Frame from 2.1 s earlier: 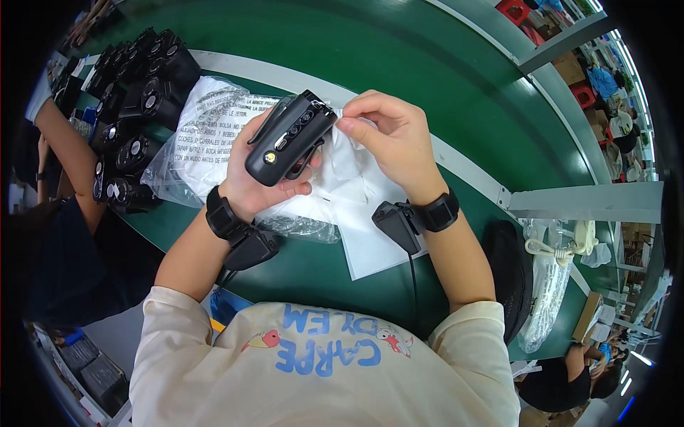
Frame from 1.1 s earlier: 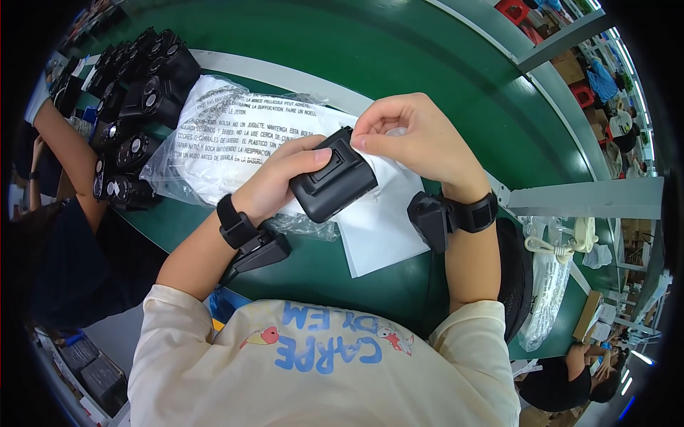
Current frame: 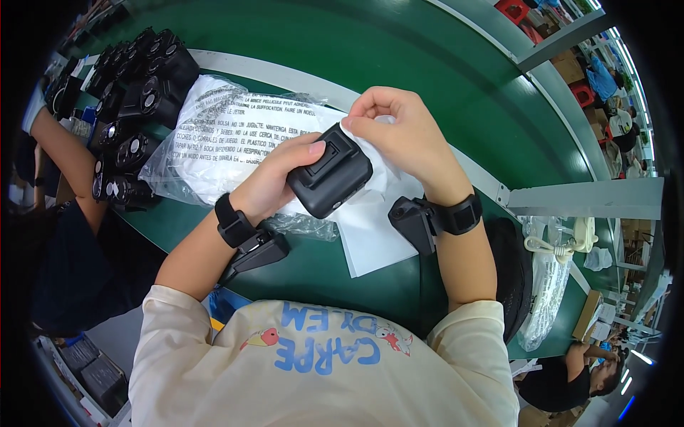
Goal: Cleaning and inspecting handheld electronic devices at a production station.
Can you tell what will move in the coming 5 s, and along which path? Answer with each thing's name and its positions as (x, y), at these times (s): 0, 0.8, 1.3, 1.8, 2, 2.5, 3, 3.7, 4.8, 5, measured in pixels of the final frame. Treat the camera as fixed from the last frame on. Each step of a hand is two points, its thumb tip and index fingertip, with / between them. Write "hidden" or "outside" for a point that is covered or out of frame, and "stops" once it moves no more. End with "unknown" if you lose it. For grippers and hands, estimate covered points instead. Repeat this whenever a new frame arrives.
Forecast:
black handheld device: (330, 171) (309, 145) (292, 140) (282, 138) (286, 140) (289, 154) (288, 139) (295, 149) stops
white cleaning cloth: (379, 160) (361, 143) (337, 132) (326, 133) (330, 138) (322, 148) (335, 141) (337, 142) (334, 145) (333, 138)
left hand: (321, 143)/(343, 154) (285, 115)/(329, 121) (279, 121)/(324, 129) (273, 126)/(303, 148) (278, 127)/(309, 147) (290, 125)/(328, 147) (279, 124)/(321, 142) (290, 124)/(329, 151) (285, 125)/(325, 150) (285, 125)/(323, 149)
right hand: (350, 124)/(356, 125) (353, 114)/(346, 110) (336, 124)/(322, 101) (327, 131)/(313, 99) (326, 127)/(314, 103) (327, 119)/(328, 120) (336, 119)/(319, 107) (335, 114)/(337, 127) (334, 118)/(335, 127) (335, 117)/(333, 121)

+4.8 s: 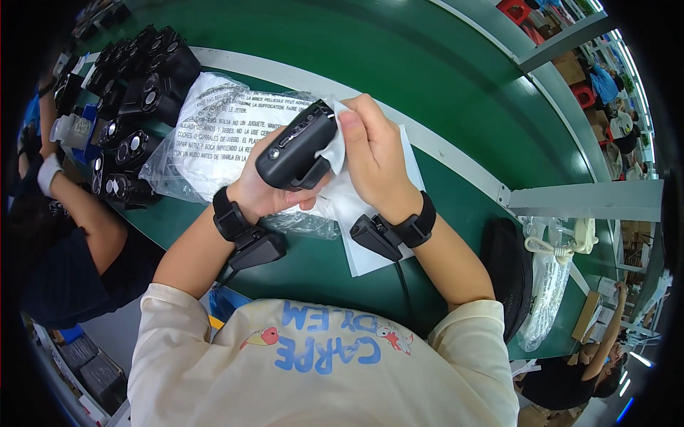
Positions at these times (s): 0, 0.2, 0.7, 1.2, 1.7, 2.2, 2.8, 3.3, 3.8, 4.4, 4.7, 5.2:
left hand: (287, 123)/(328, 149) (287, 124)/(325, 147) (287, 122)/(326, 147) (294, 126)/(335, 152) (295, 126)/(332, 151) (292, 128)/(329, 153) (294, 128)/(330, 153) (292, 129)/(331, 151) (282, 127)/(326, 149) (286, 131)/(327, 152) (297, 173)/(319, 137) (293, 148)/(318, 142)
right hand: (337, 117)/(337, 126) (337, 116)/(335, 120) (336, 117)/(336, 120) (349, 114)/(340, 124) (345, 122)/(330, 112) (352, 119)/(325, 109) (348, 123)/(322, 115) (345, 122)/(322, 121) (350, 120)/(319, 122) (346, 118)/(314, 124) (339, 136)/(318, 114) (319, 146)/(322, 105)

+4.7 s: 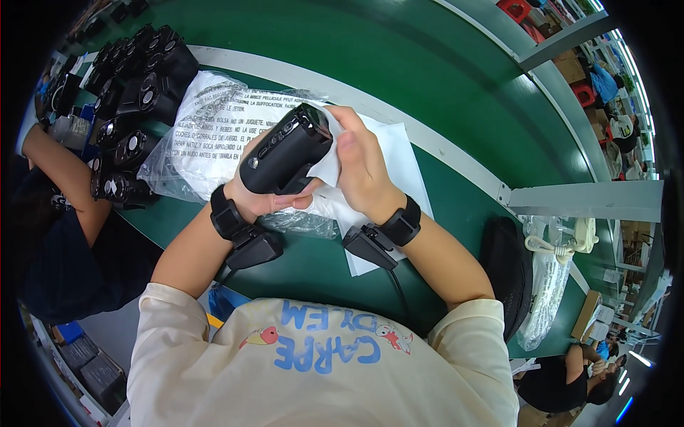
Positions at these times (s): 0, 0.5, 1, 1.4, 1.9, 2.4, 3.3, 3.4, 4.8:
black handheld device: (286, 149) (292, 150) (307, 156) (312, 151) (315, 147) (317, 148) (308, 129) (308, 129) (305, 137)
white cleaning cloth: (329, 155) (334, 141) (332, 146) (338, 130) (334, 140) (337, 138) (336, 142) (339, 147) (340, 132)
left hand: (295, 172)/(317, 136) (292, 147)/(316, 141) (296, 121)/(337, 140) (291, 116)/(334, 129) (287, 116)/(327, 127) (281, 115)/(321, 114) (326, 159)/(310, 105) (327, 161)/(311, 108) (337, 170)/(316, 112)
right hand: (338, 135)/(316, 113) (318, 145)/(321, 104) (347, 116)/(325, 117) (352, 115)/(327, 103) (336, 117)/(325, 108) (343, 116)/(326, 101) (330, 131)/(319, 109) (330, 135)/(318, 113) (326, 142)/(331, 116)

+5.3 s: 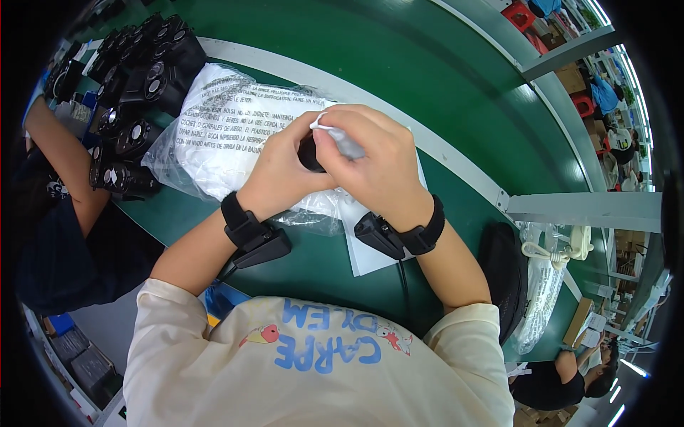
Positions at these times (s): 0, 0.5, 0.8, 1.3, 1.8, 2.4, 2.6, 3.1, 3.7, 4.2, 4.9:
black handheld device: (310, 152) (307, 147) (312, 124) (307, 101) (321, 120) (320, 129) (322, 138) (319, 136) (316, 133) (330, 140) (317, 126)
white cleaning cloth: (342, 141) (340, 139) (346, 130) (346, 131) (358, 132) (360, 140) (356, 147) (360, 147) (352, 136) (367, 128) (359, 135)
left hand: (343, 173)/(333, 122) (341, 177)/(334, 127) (341, 167)/(333, 116) (322, 141)/(309, 100) (336, 157)/(321, 106) (345, 165)/(327, 106) (349, 175)/(333, 112) unknown
right hand: (323, 138)/(327, 122) (329, 137)/(338, 115) (332, 132)/(349, 104) (348, 118)/(361, 105) (365, 104)/(366, 111) (372, 98)/(381, 125) (361, 106)/(373, 126) (355, 122)/(356, 119) (345, 122)/(350, 129) (356, 106)/(365, 132) (346, 115)/(350, 128)

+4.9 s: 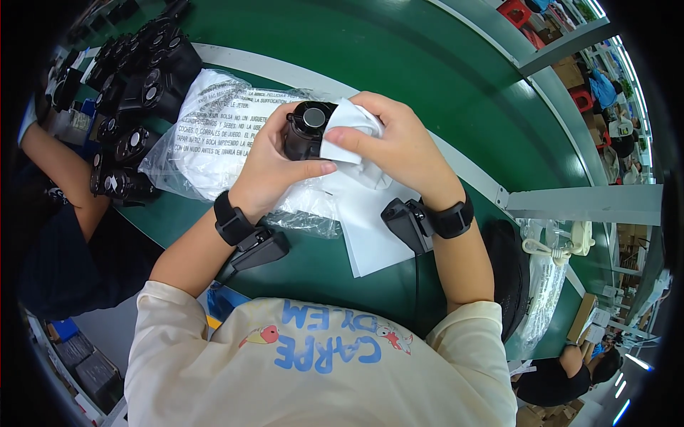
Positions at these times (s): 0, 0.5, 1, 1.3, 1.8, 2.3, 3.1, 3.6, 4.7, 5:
black handheld device: (311, 129) (314, 134) (325, 138) (325, 145) (320, 145) (325, 147) (296, 103) (287, 103) (299, 103) (298, 103)
white cleaning cloth: (353, 137) (361, 137) (373, 125) (367, 122) (360, 136) (348, 124) (362, 119) (359, 121) (349, 133) (337, 137)
left hand: (335, 171)/(319, 112) (330, 176)/(316, 109) (332, 182)/(321, 110) (331, 183)/(322, 110) (331, 181)/(327, 111) (328, 184)/(327, 114) (263, 98)/(305, 95) (257, 92)/(304, 99) (274, 99)/(307, 97) (274, 98)/(307, 96)
right hand: (339, 117)/(344, 130) (342, 123)/(348, 130) (355, 107)/(358, 119) (352, 111)/(355, 127) (344, 139)/(329, 123) (335, 130)/(313, 114) (371, 90)/(342, 101) (365, 94)/(339, 106) (339, 130)/(339, 118) (332, 136)/(328, 124)

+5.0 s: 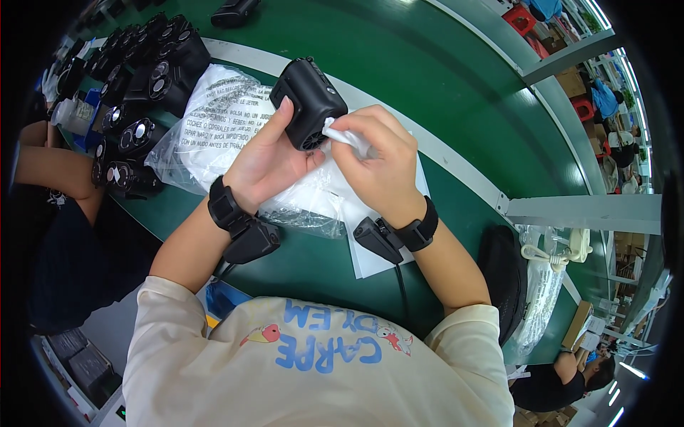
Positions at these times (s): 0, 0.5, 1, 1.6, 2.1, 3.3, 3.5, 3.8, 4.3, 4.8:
black handheld device: (309, 102) (309, 102) (309, 102) (307, 100) (304, 102) (312, 102) (311, 104) (310, 108) (306, 100) (254, 42)
white cleaning cloth: (347, 139) (359, 130) (359, 132) (338, 145) (353, 127) (349, 156) (356, 152) (353, 154) (336, 131) (362, 133)
left hand: (286, 96)/(318, 97) (288, 98)/(319, 97) (287, 98)/(321, 99) (281, 94)/(318, 95) (280, 96)/(317, 97) (291, 97)/(324, 99) (290, 102)/(323, 101) (301, 112)/(321, 105) (301, 107)/(326, 100) (285, 75)/(272, 25)
right hand: (342, 137)/(340, 125) (347, 132)/(346, 119) (346, 136)/(342, 122) (339, 144)/(333, 131) (349, 128)/(347, 115) (341, 124)/(354, 125) (348, 118)/(361, 122) (345, 121)/(359, 124) (334, 126)/(345, 129) (367, 98)/(373, 101)

